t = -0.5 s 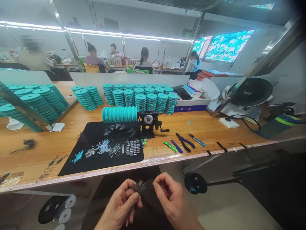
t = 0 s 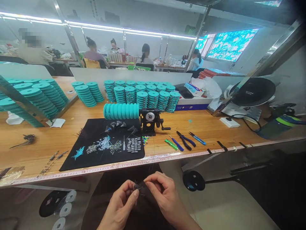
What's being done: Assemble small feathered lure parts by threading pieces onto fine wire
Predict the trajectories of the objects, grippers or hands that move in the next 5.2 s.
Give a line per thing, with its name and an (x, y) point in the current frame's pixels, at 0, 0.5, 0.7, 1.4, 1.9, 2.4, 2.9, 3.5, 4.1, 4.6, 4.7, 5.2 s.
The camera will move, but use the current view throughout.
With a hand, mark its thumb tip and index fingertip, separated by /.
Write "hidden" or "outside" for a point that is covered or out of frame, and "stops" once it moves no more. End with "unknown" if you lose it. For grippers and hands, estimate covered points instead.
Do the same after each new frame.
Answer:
bunch of fine wire pieces with dark beads: (138, 188) (134, 188) (132, 189) (132, 195) (133, 194) (133, 193) (132, 192) (134, 193) (133, 194) (124, 196) (126, 196) (119, 201)
left hand: (139, 189)/(137, 196) (136, 190)/(135, 195) (135, 190)/(133, 197) (135, 193)/(131, 203) (136, 193)/(132, 202) (135, 193)/(132, 202) (137, 193)/(134, 201) (136, 194)/(133, 202) (139, 195)/(135, 205) (136, 193)/(135, 196) (135, 196)/(132, 200) unknown
right hand: (147, 182)/(145, 187) (142, 190)/(140, 196) (139, 196)/(139, 202) (139, 190)/(139, 195) (139, 191)/(138, 197) (140, 190)/(139, 195) (138, 192)/(137, 197) (140, 190)/(140, 196) (140, 190)/(141, 196) (140, 186)/(140, 193) (140, 187)/(139, 193) (135, 207)/(133, 207)

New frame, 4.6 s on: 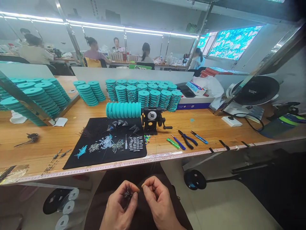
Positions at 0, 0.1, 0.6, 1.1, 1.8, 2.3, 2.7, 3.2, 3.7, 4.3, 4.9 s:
bunch of fine wire pieces with dark beads: (128, 194) (129, 194) (122, 199) (115, 205) (127, 195) (129, 197) (127, 195) (126, 199) (126, 198) (130, 201) (124, 204)
right hand: (143, 184)/(143, 191) (143, 185)/(142, 191) (138, 205)/(136, 205) (150, 207)/(143, 188) (149, 177)/(148, 180) (139, 194)/(137, 200) (135, 201)/(135, 205) (138, 192)/(132, 196) (137, 193)/(133, 197) (135, 193)/(139, 200) (141, 188)/(142, 196)

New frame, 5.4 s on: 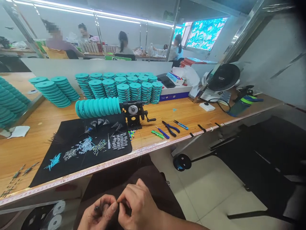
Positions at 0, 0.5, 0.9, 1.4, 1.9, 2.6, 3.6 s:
bunch of fine wire pieces with dark beads: (103, 206) (96, 208) (98, 198) (110, 195) (121, 192) (115, 194) (115, 194)
right hand: (124, 208)/(122, 205) (153, 183)/(146, 173) (130, 187)/(133, 193) (132, 191)/(134, 196) (135, 190)/(131, 195) (133, 195)/(139, 198) (134, 194)/(140, 196)

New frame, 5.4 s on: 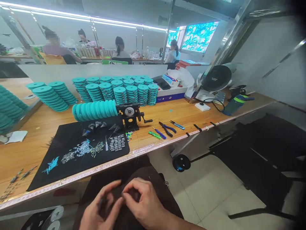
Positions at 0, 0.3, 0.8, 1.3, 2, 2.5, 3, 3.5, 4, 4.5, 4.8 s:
bunch of fine wire pieces with dark beads: (103, 201) (120, 193) (120, 192) (120, 197) (119, 201) (120, 203) (110, 203) (107, 201) (109, 201) (119, 192) (122, 195)
left hand: (123, 200)/(120, 183) (120, 194)/(122, 180) (122, 193)/(123, 199) (122, 197)/(116, 208) (122, 198)/(117, 208) (125, 202)/(121, 210) (123, 197)/(121, 202) (125, 196)/(121, 204) (126, 195)/(123, 202) (122, 193)/(121, 200) (122, 191)/(121, 201)
right hand: (127, 194)/(125, 197) (135, 180)/(135, 186) (128, 188)/(127, 192) (131, 188)/(124, 191) (126, 196)/(122, 199) (125, 193)/(127, 196) (127, 188)/(130, 194) (130, 201)/(124, 201) (139, 195)/(131, 188) (140, 172)/(139, 175) (132, 182)/(133, 187)

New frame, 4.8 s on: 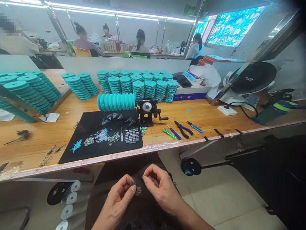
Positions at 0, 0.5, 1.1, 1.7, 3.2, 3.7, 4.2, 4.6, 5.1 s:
bunch of fine wire pieces with dark beads: (135, 187) (129, 187) (133, 188) (136, 188) (118, 195) (121, 192) (125, 189) (132, 188) (127, 192)
left hand: (136, 184)/(133, 192) (136, 189)/(130, 197) (141, 192)/(135, 196) (143, 189)/(140, 193) (135, 198)/(129, 194) unknown
right hand: (145, 177)/(146, 181) (140, 183)/(136, 186) (139, 189)/(137, 191) (146, 178)/(146, 184) (136, 196)/(129, 185) (134, 194)/(133, 195) (133, 195)/(133, 196) (143, 180)/(143, 185) (133, 191)/(133, 193)

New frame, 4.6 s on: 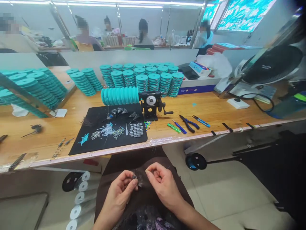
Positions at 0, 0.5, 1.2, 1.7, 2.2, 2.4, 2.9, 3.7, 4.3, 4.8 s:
bunch of fine wire pieces with dark beads: (137, 180) (133, 183) (135, 185) (134, 185) (132, 185) (130, 185) (130, 181) (121, 185) (120, 183) hidden
left hand: (138, 179)/(136, 180) (135, 185)/(131, 177) (137, 182)/(133, 191) (138, 184)/(134, 191) (144, 185)/(140, 182) (140, 186)/(138, 186) (139, 180)/(136, 184) (138, 184)/(134, 186) (135, 184)/(130, 185) unknown
right hand: (148, 172)/(148, 177) (139, 182)/(138, 184) (141, 178)/(139, 181) (139, 182)/(138, 185) (142, 176)/(143, 181) (144, 175)/(144, 181) (143, 175)/(143, 180) (141, 186)/(137, 186) (173, 158)/(169, 157) (140, 187)/(138, 185)

